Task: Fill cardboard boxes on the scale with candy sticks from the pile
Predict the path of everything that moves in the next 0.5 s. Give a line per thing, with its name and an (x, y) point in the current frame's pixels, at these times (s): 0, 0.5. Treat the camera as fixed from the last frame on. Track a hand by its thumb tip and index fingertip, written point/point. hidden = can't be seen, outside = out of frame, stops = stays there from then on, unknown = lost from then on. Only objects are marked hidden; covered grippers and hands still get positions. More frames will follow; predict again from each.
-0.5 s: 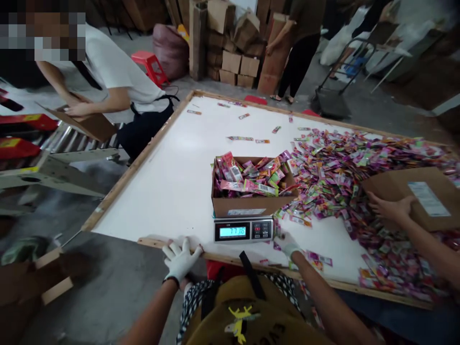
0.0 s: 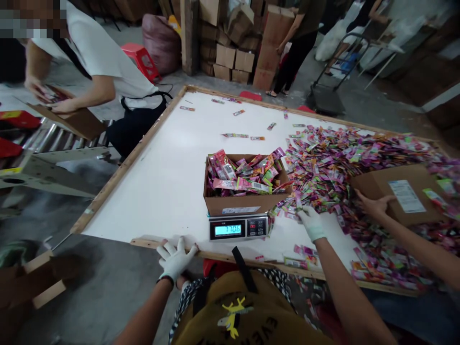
small bunch of wrapped candy sticks: (297, 204) (300, 169)
right hand: (296, 209)/(298, 211) (304, 173)/(303, 166)

